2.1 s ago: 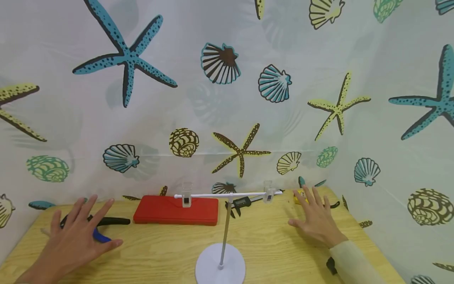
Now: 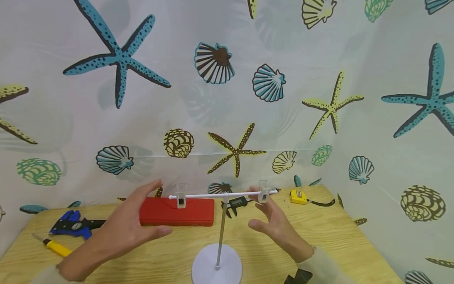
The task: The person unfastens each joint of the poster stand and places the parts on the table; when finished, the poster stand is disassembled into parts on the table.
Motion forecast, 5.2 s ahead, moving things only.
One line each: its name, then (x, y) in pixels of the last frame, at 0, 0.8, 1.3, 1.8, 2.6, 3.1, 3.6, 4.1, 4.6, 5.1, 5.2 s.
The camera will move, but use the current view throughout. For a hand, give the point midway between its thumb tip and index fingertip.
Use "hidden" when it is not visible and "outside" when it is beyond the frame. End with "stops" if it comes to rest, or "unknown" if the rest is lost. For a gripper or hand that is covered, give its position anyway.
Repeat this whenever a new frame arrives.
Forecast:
left hand: (164, 195) (184, 186) (199, 182) (206, 186) (213, 191) (211, 194) stops
right hand: (235, 195) (220, 197) (212, 197) stops

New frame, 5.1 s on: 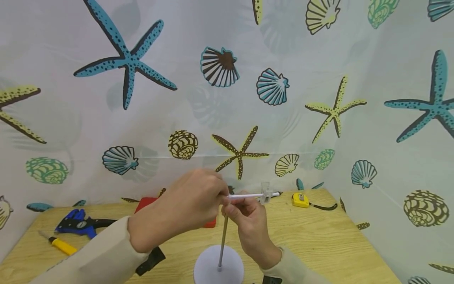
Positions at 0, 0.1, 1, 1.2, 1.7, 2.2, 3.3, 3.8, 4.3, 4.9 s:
white crossbar with clear clips: (229, 197) (229, 197) (230, 195) (230, 196) (228, 192) (221, 184) (193, 228) (187, 243) (186, 257) (184, 265)
left hand: (212, 196) (212, 196) (210, 195) (210, 195) (212, 190) (211, 190) (187, 225) (181, 237) (179, 251) (178, 257)

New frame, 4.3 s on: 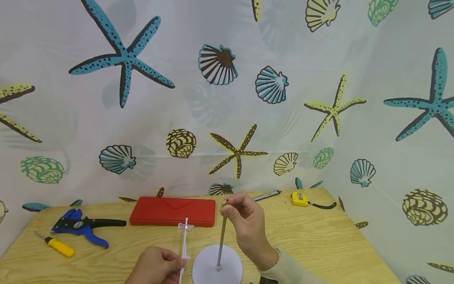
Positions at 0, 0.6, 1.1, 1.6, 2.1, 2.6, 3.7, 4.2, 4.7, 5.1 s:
white crossbar with clear clips: (184, 257) (182, 265) (186, 270) (185, 272) (185, 275) (184, 265) stops
left hand: (177, 250) (176, 257) (178, 261) (177, 264) (178, 266) (177, 261) (212, 247) (212, 254) stops
right hand: (213, 200) (213, 200) (213, 200) (213, 200) (213, 201) (211, 201) (205, 224) (203, 232) (201, 239) (202, 242)

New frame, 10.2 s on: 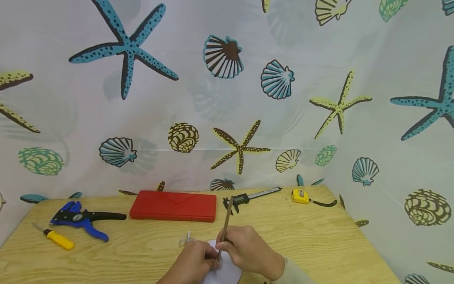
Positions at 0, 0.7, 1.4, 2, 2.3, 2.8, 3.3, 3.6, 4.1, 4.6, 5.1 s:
thin metal rod: (226, 227) (225, 227) (226, 226) (248, 200) (250, 198) (254, 201) (258, 213) (259, 220) (256, 235) (253, 239) (252, 243)
right hand: (206, 234) (206, 234) (209, 229) (226, 207) (228, 205) (233, 205) (238, 212) (239, 218) (237, 229) (235, 234) (236, 239)

